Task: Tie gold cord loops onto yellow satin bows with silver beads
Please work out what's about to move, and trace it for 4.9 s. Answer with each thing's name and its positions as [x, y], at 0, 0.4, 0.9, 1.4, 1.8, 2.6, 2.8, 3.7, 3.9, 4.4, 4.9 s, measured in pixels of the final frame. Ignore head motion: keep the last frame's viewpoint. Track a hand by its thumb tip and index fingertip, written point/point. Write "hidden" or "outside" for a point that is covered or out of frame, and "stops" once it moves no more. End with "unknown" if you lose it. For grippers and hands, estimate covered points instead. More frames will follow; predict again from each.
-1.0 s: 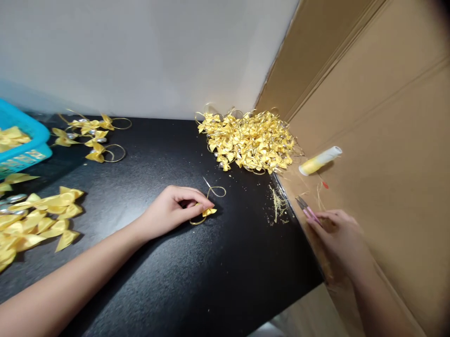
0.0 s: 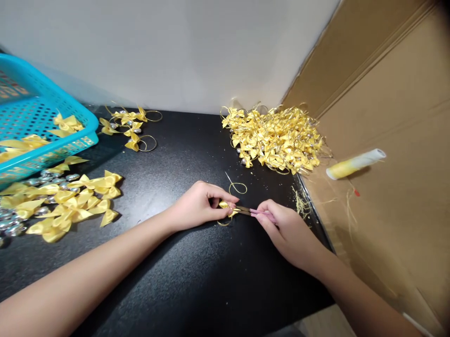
pink thread snips: [253, 213] [252, 212] [251, 211] [279, 214] [249, 213] [333, 208] [339, 217] stops
left hand: [234, 212]/[240, 205] [233, 213]/[239, 205] [233, 213]/[239, 206] [235, 213]/[239, 206] [233, 214]/[239, 204] [229, 194]/[233, 187] [227, 205]/[221, 198] [220, 204]/[228, 194] [224, 207]/[228, 197] [231, 203]/[230, 205] [230, 208]/[232, 214]
right hand: [258, 214]/[258, 223] [256, 213]/[259, 221] [254, 211]/[256, 220] [283, 215]/[280, 223] [254, 213]/[255, 220] [330, 212]/[329, 212] [337, 217]/[341, 218] [241, 211]/[245, 218] [240, 212]/[247, 219] [242, 209]/[252, 215] [252, 204]/[256, 217]

